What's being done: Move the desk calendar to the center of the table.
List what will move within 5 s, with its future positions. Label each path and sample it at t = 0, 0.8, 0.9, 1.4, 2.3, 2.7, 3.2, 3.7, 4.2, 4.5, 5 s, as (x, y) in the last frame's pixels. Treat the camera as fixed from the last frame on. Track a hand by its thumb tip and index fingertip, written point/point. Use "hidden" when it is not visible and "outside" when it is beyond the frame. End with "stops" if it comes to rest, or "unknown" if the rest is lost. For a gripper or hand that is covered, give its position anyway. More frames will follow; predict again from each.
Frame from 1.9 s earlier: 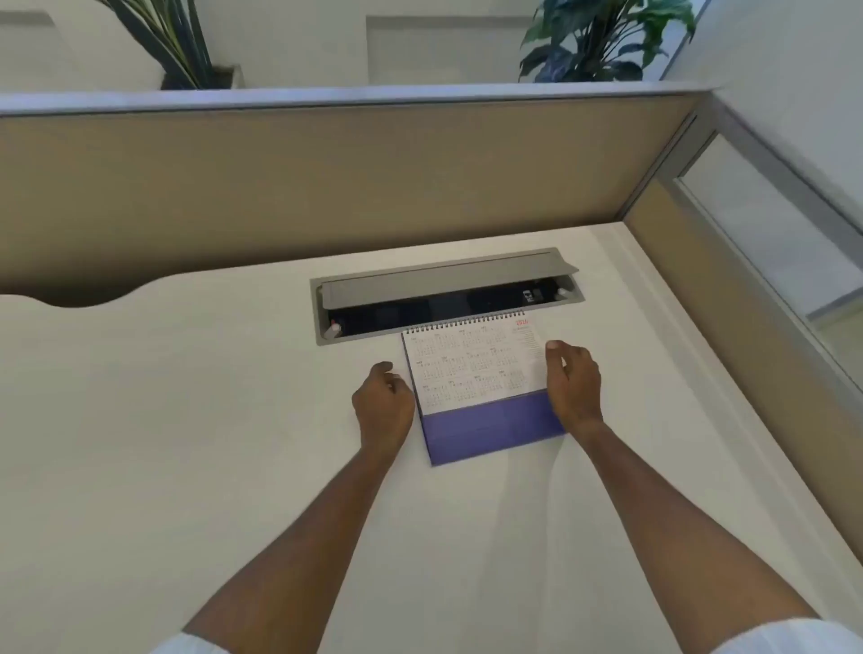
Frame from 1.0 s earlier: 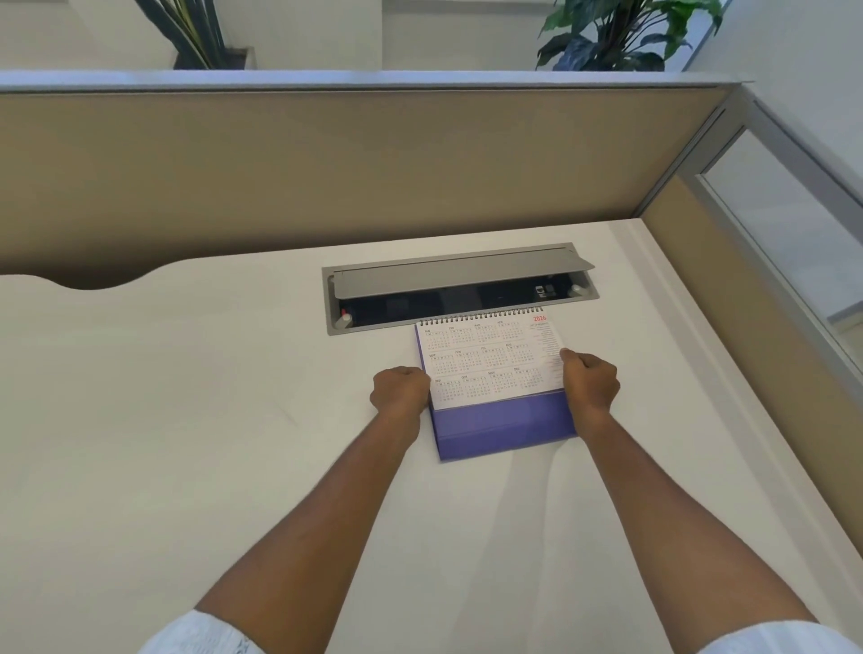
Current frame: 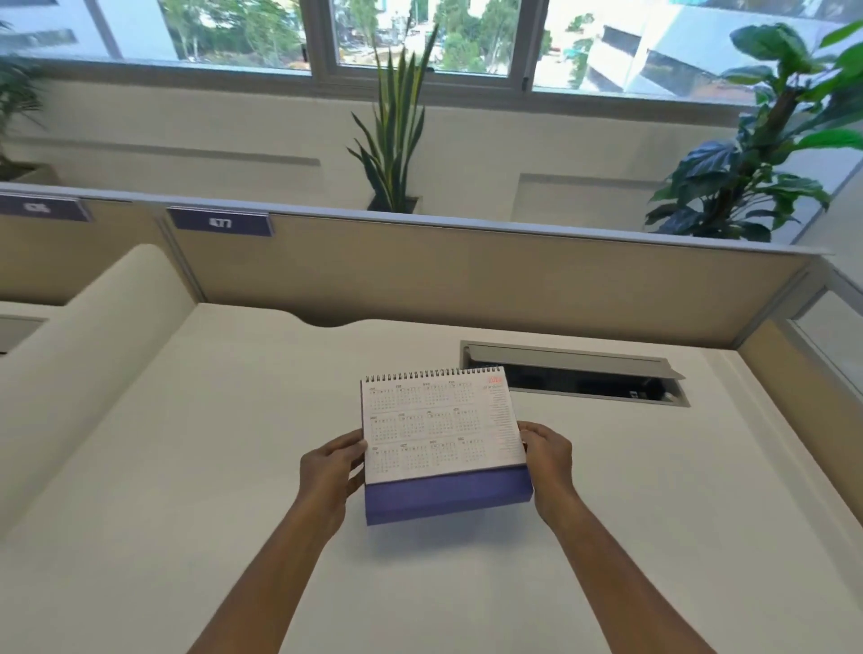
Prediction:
spiral-bound desk calendar: (444, 442) (372, 469) (371, 472) (378, 487) (382, 493) (382, 489) (373, 469) (355, 439) stops
left hand: (363, 450)/(365, 437) (295, 498)/(298, 481) (294, 499)/(297, 482) (296, 525)/(309, 501) (296, 533)/(313, 514) (297, 524)/(306, 523) (291, 499)/(301, 493) (279, 472)/(289, 465) (279, 465)/(289, 459) (285, 464)/(287, 458) (264, 473)/(263, 470)
right hand: (519, 435)/(505, 429) (455, 467)/(444, 465) (455, 469)/(442, 467) (460, 497)/(442, 486) (452, 508)/(433, 492) (455, 492)/(446, 497) (447, 469)/(430, 471) (430, 441)/(415, 445) (423, 434)/(412, 438) (418, 438)/(413, 438) (438, 449)/(435, 443)

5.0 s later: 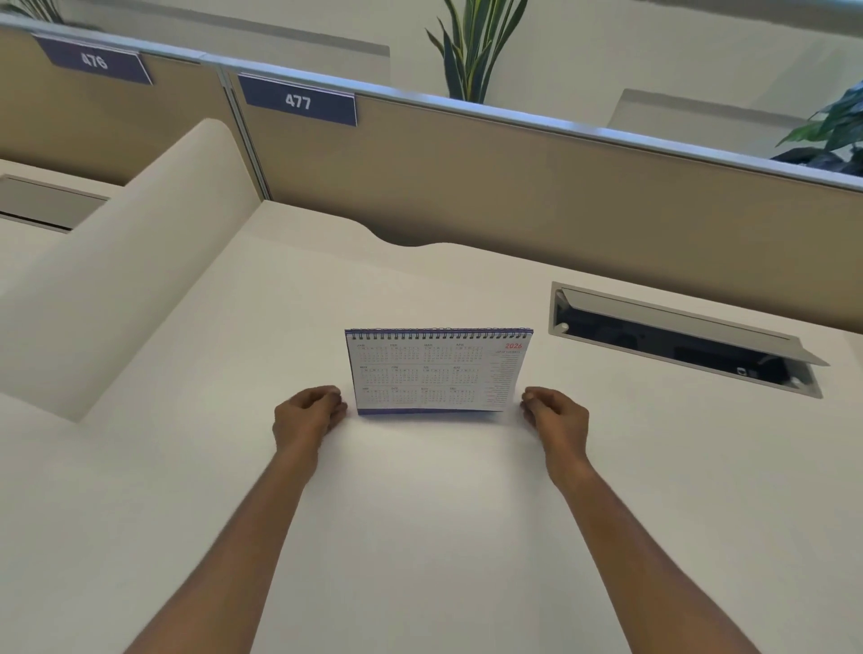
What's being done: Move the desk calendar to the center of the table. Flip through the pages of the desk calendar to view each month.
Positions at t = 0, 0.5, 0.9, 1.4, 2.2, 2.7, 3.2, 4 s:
spiral-bound desk calendar: (436, 371) (437, 371) (436, 374) (438, 386) (435, 389) (430, 377) (432, 374) (433, 371)
left hand: (337, 399)/(336, 395) (358, 416)/(356, 412) (368, 426)/(355, 420) (356, 441)/(349, 431) (342, 385)/(345, 355) (352, 312)/(339, 311) (349, 322)/(347, 337) (346, 412)/(349, 403)
right hand: (527, 403)/(524, 395) (506, 413)/(508, 404) (510, 415)/(522, 410) (522, 429)/(525, 425) (580, 376)/(562, 363) (528, 308)/(526, 302) (523, 313)/(515, 334) (517, 403)/(514, 393)

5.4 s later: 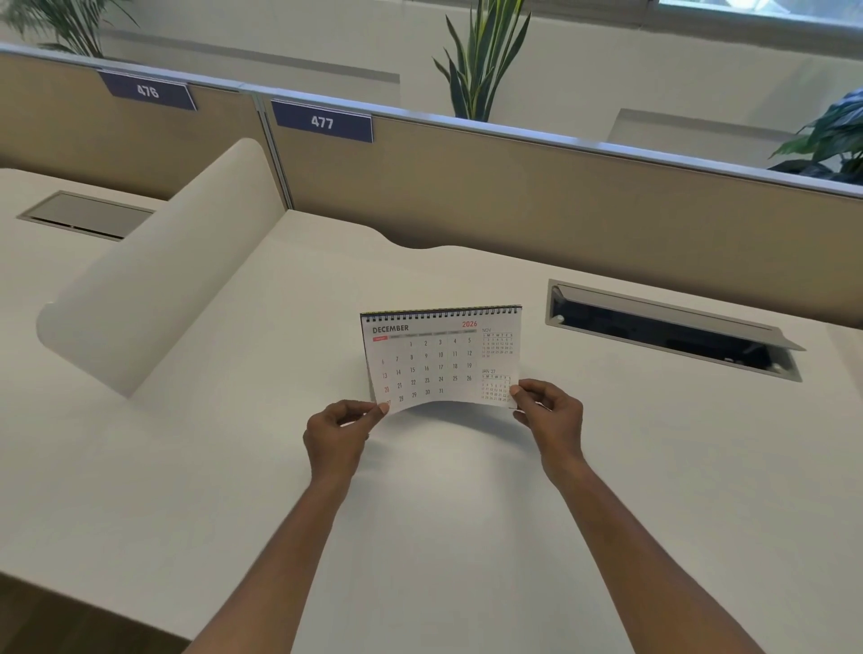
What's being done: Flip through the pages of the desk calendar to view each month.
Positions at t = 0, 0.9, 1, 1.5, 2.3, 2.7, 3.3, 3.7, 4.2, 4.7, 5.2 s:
left hand: (382, 405)/(373, 411) (374, 410)/(373, 400) (376, 413)/(374, 401) (378, 408)/(373, 402) (360, 337)/(355, 323) (366, 303)/(361, 298) (365, 305)/(363, 305) (364, 309)/(362, 309) (358, 305)/(364, 319) (360, 383)/(361, 372) (374, 395)/(372, 386)
right hand: (514, 391)/(518, 386) (515, 395)/(517, 389) (519, 394)/(519, 388) (524, 390)/(518, 388) (527, 342)/(530, 321) (528, 301)/(525, 298) (519, 303)/(516, 299) (520, 306)/(516, 307) (523, 301)/(516, 315) (514, 367)/(513, 362) (505, 381)/(508, 377)

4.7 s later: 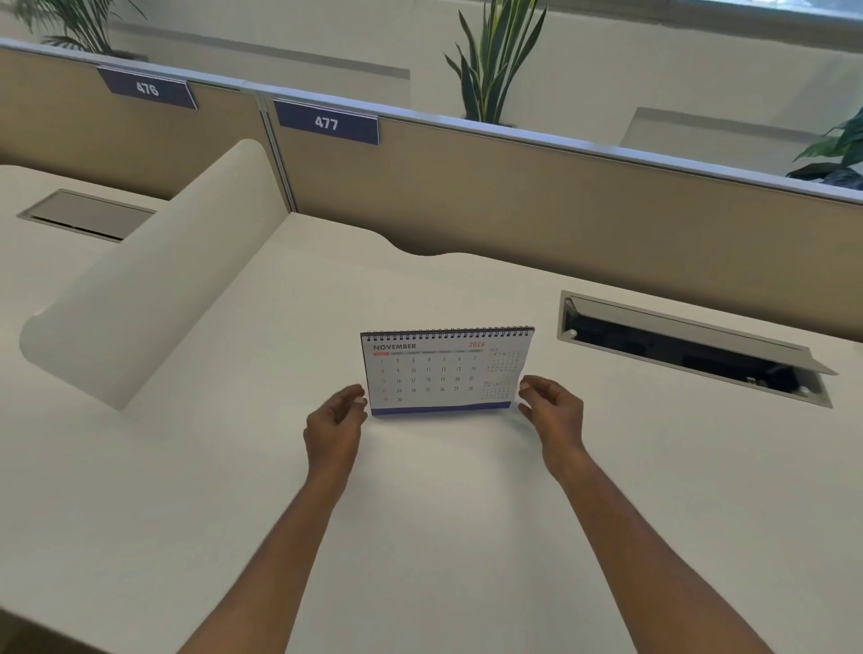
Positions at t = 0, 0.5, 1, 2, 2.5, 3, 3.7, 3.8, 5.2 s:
left hand: (360, 403)/(362, 391) (375, 418)/(372, 408) (381, 422)/(369, 420) (363, 423)/(360, 416) (363, 424)/(354, 410) (354, 414)/(351, 387) (366, 322)/(358, 316) (367, 317)/(360, 310) (371, 414)/(365, 395)
right hand: (524, 389)/(523, 384) (515, 404)/(517, 399) (514, 413)/(520, 410) (528, 417)/(529, 412) (534, 415)/(540, 404) (551, 403)/(543, 387) (538, 331)/(541, 326) (534, 321)/(536, 320) (513, 397)/(516, 387)

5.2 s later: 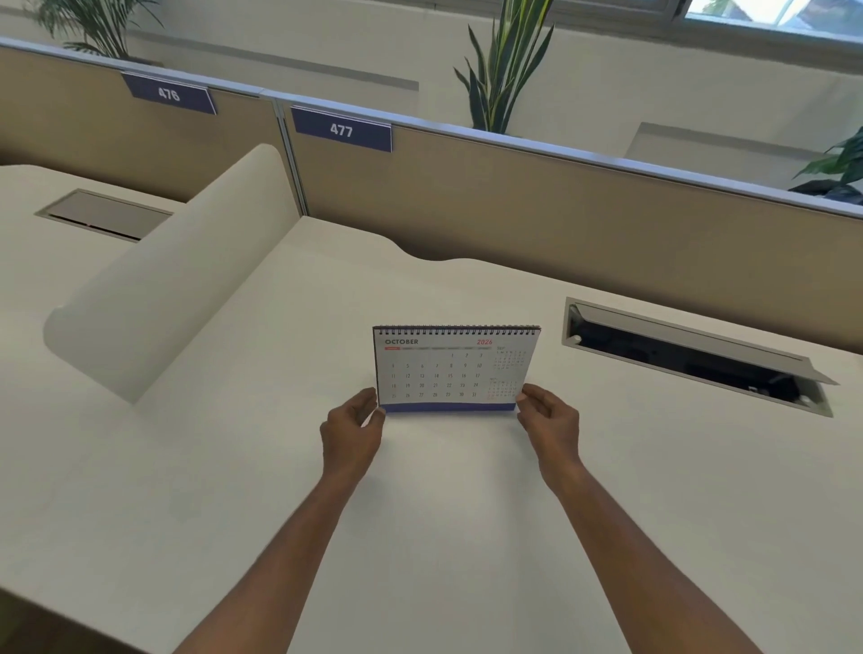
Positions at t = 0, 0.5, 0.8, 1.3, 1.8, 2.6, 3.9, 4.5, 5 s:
spiral-bound desk calendar: (453, 368) (455, 371) (454, 373) (453, 376) (454, 379) (458, 385) (452, 375) stops
left hand: (380, 412)/(374, 393) (392, 414)/(378, 409) (389, 423)/(374, 419) (384, 430)/(376, 420) (390, 434)/(379, 430) (386, 437)/(376, 429) (383, 340)/(374, 332) (378, 325)/(376, 327) (373, 319)/(374, 339)
right hand: (519, 398)/(522, 389) (519, 410)/(526, 404) (521, 414)/(529, 409) (525, 422)/(531, 416) (524, 420)/(531, 417) (545, 411)/(546, 406) (547, 343)/(548, 334) (539, 327)/(535, 328) (544, 325)/(533, 343)

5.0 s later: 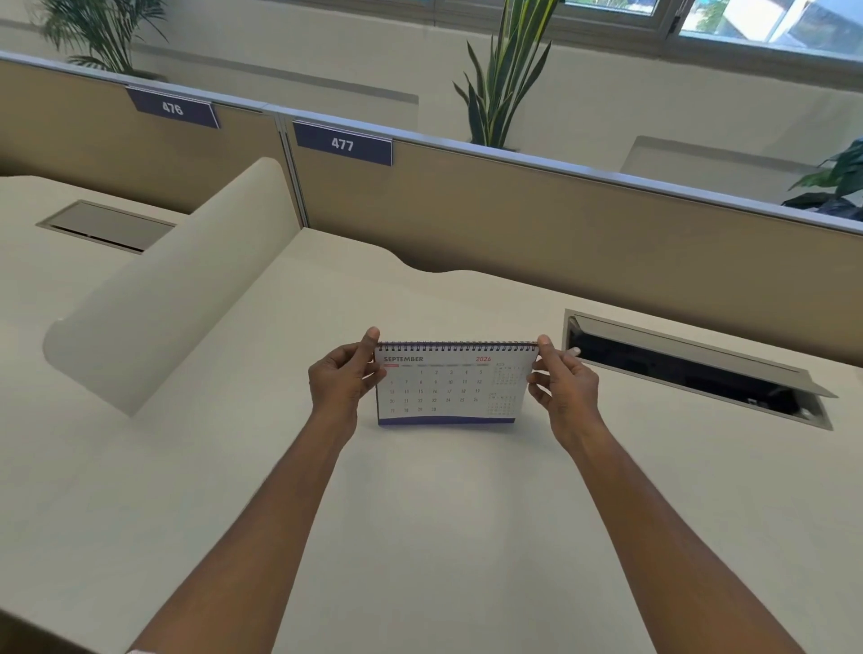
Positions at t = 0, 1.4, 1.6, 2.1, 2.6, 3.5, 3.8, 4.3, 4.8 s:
left hand: (373, 332)/(374, 352) (380, 429)/(372, 424) (385, 433)/(379, 429) (383, 440)/(375, 434) (366, 411)/(363, 390) (379, 339)/(375, 334) (378, 336)/(374, 335) (379, 333)/(380, 340) (376, 336)/(380, 343)
right hand: (543, 338)/(533, 356) (525, 429)/(531, 425) (530, 430)/(534, 427) (541, 419)/(536, 414) (540, 403)/(544, 378) (541, 348)/(537, 344) (540, 338)/(536, 336) stops

